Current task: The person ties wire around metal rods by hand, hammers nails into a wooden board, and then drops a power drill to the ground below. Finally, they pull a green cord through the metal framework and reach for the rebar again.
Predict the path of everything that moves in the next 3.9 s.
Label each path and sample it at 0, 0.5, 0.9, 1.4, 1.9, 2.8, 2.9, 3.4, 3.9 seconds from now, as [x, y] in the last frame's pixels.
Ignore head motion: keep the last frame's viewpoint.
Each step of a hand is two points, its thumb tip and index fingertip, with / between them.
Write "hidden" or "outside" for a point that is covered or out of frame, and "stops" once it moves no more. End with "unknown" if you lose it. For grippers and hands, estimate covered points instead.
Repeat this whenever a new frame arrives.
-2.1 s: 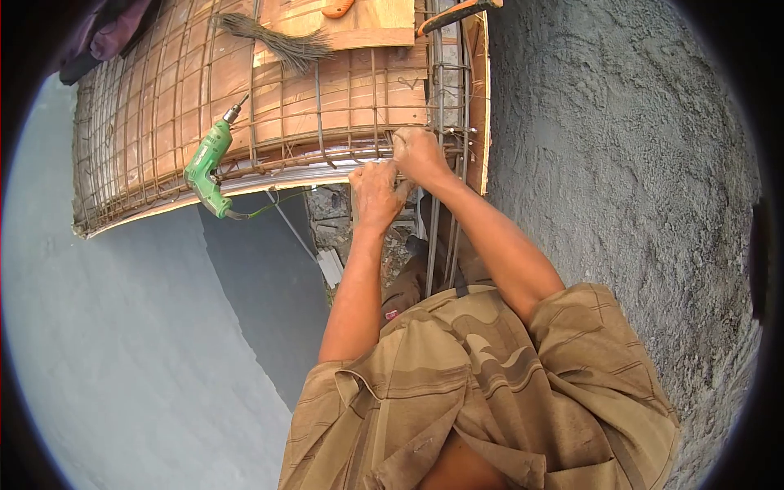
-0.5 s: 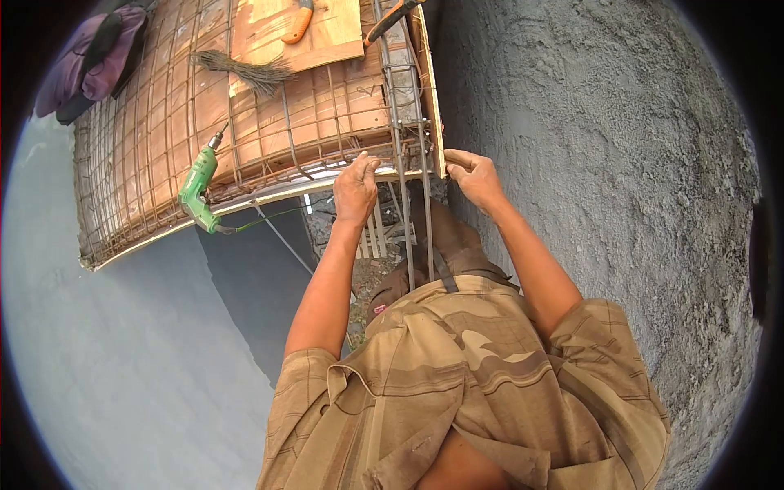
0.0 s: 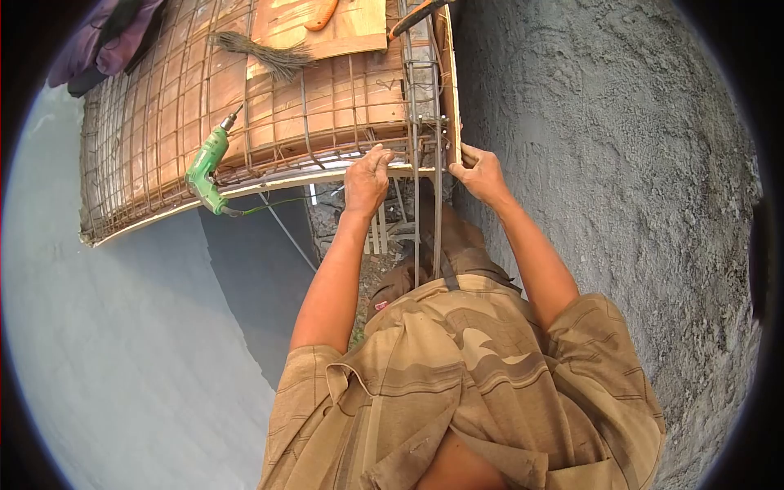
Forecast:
left hand: [387, 156]/[389, 153] [401, 152]/[404, 145] [302, 78]/[307, 76] [351, 106]/[346, 102] [357, 108]/[347, 107] [348, 106]/[347, 101] [345, 114]/[341, 109] [348, 120]/[349, 117] [354, 102]/[361, 110]
right hand: [454, 165]/[453, 143] [400, 147]/[403, 148] [345, 80]/[339, 72] [333, 86]/[330, 88] [332, 81]/[333, 80] [336, 115]/[337, 113] [346, 137]/[345, 138] [388, 178]/[386, 175] [471, 168]/[472, 158]

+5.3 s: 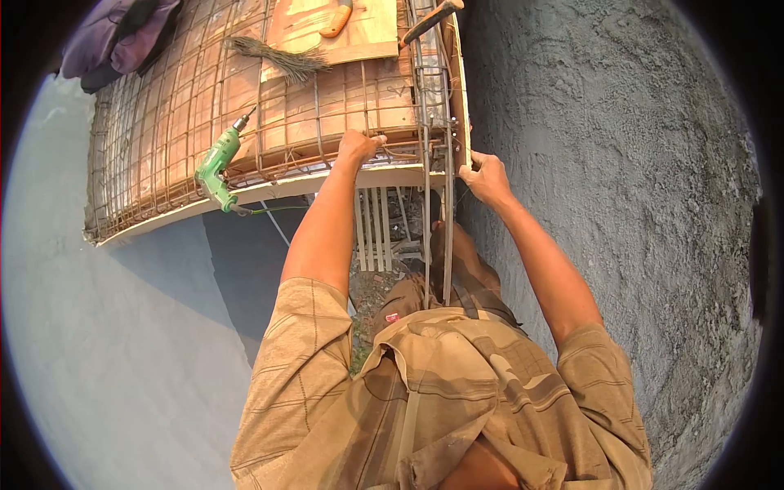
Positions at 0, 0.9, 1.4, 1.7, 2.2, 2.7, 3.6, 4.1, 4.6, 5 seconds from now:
left hand: [386, 138]/[364, 145] [366, 313]/[367, 309] [365, 335]/[369, 331] [375, 315]/[378, 312] [360, 317]/[364, 314] [370, 322]/[374, 319] [366, 420]/[366, 406] [323, 432]/[327, 423] [317, 446]/[318, 439] [248, 350]/[254, 336]
right hand: [463, 168]/[459, 155] [463, 165]/[461, 166] stops

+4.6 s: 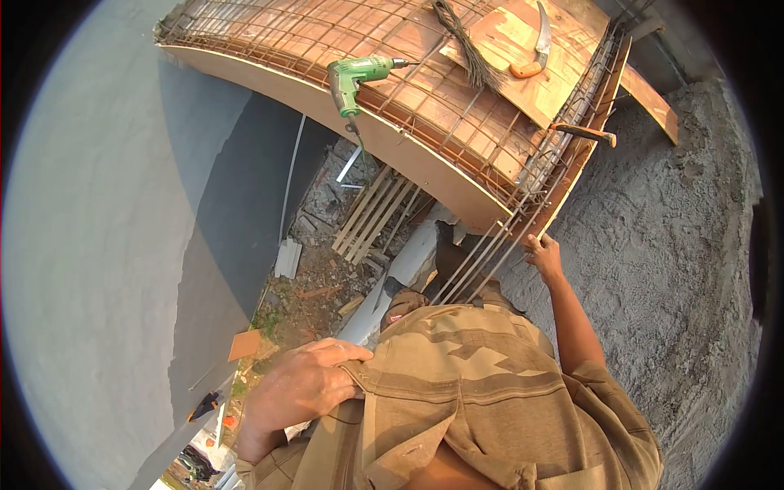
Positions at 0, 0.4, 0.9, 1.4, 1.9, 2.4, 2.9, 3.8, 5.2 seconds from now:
hammer with orange and black handle: [577, 131] [577, 131] [577, 131] [571, 129] [577, 154] [593, 158] [503, 229] [440, 241] [443, 153]
left hand: [357, 387]/[351, 381] [304, 249]/[316, 240] [350, 258]/[354, 252] [350, 246]/[352, 245] [362, 249]/[363, 249] [388, 233]/[390, 234] [451, 214]/[451, 222] [392, 246]/[397, 252] [251, 72]/[253, 70]
right hand: [530, 235]/[528, 237] [530, 235]/[529, 236] [560, 216]/[570, 228] [585, 137]/[584, 136] [590, 165]/[589, 163] [606, 181]/[609, 177] [548, 213]/[545, 189] [595, 145]/[595, 147] [441, 158]/[444, 147]

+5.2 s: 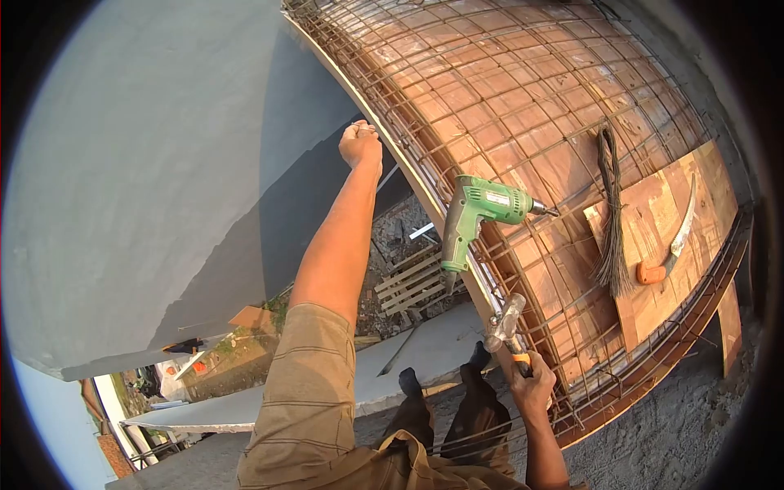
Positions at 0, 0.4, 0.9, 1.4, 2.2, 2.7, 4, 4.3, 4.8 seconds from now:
hammer with orange and black handle: [522, 360] [521, 361] [529, 357] [467, 114] [378, 89] [369, 86] [441, 107] [440, 114] [411, 84]
left hand: [363, 124]/[367, 122] [357, 103]/[360, 103] stops
right hand: [517, 364]/[526, 355] [513, 364]/[527, 356] [514, 363]/[526, 356] [468, 134]/[473, 120] [391, 103]/[384, 83] [387, 106]/[378, 83] [451, 125]/[446, 105] [455, 132]/[449, 112] [424, 103]/[418, 80]

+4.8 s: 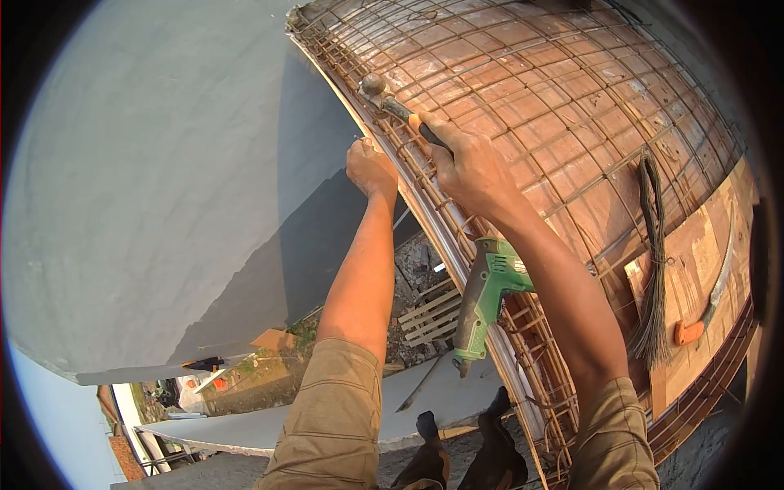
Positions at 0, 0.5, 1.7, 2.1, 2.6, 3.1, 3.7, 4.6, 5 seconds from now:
hammer with orange and black handle: [416, 122] [375, 123] [405, 133] [404, 122] [374, 128] [385, 130] [376, 111] [385, 125] [377, 126]
left hand: [364, 140]/[367, 144] [368, 140]/[373, 144] [365, 142]/[370, 145] [369, 140]/[373, 143] [373, 140]/[372, 146] [368, 141]/[373, 145] [373, 145]/[375, 144] [380, 148]/[381, 156] [381, 148]/[382, 155]
right hand: [435, 149]/[427, 116] [396, 146]/[386, 118] [423, 157]/[411, 126] [425, 148]/[412, 116] [404, 157]/[384, 129] [408, 156]/[392, 126] [399, 148]/[385, 116] stops

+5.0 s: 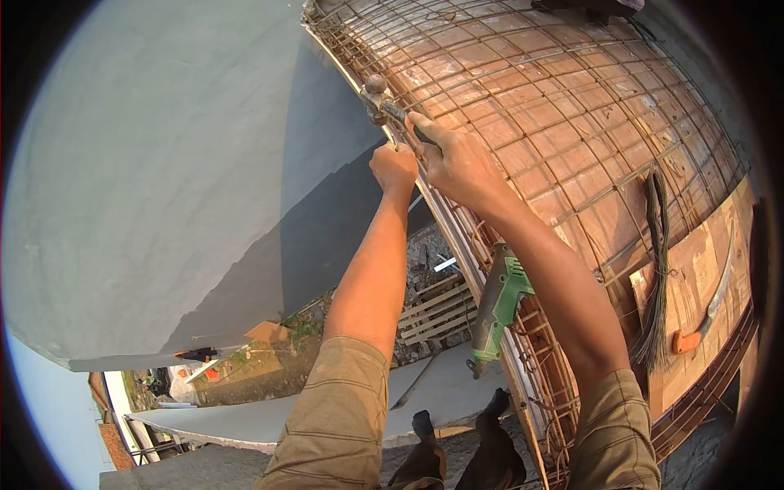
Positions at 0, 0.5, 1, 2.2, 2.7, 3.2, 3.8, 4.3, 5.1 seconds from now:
hammer with orange and black handle: [409, 122] [425, 134] [626, 268] [629, 287] stops
bundle of tie wire: [659, 267] [659, 267] [659, 267] [659, 267] [719, 254] outside outside outside hidden
single strand of tie wire: hidden hidden hidden hidden hidden hidden outside [131, 440] outside
left hand: [401, 145]/[401, 152] [399, 145]/[399, 152] [395, 145]/[391, 135] outside outside outside outside [126, 445]/[130, 434] outside
right hand: [429, 149]/[418, 116] [443, 157]/[433, 131] [625, 280]/[630, 258] [673, 308]/[686, 301] [700, 331]/[707, 324] outside outside outside outside

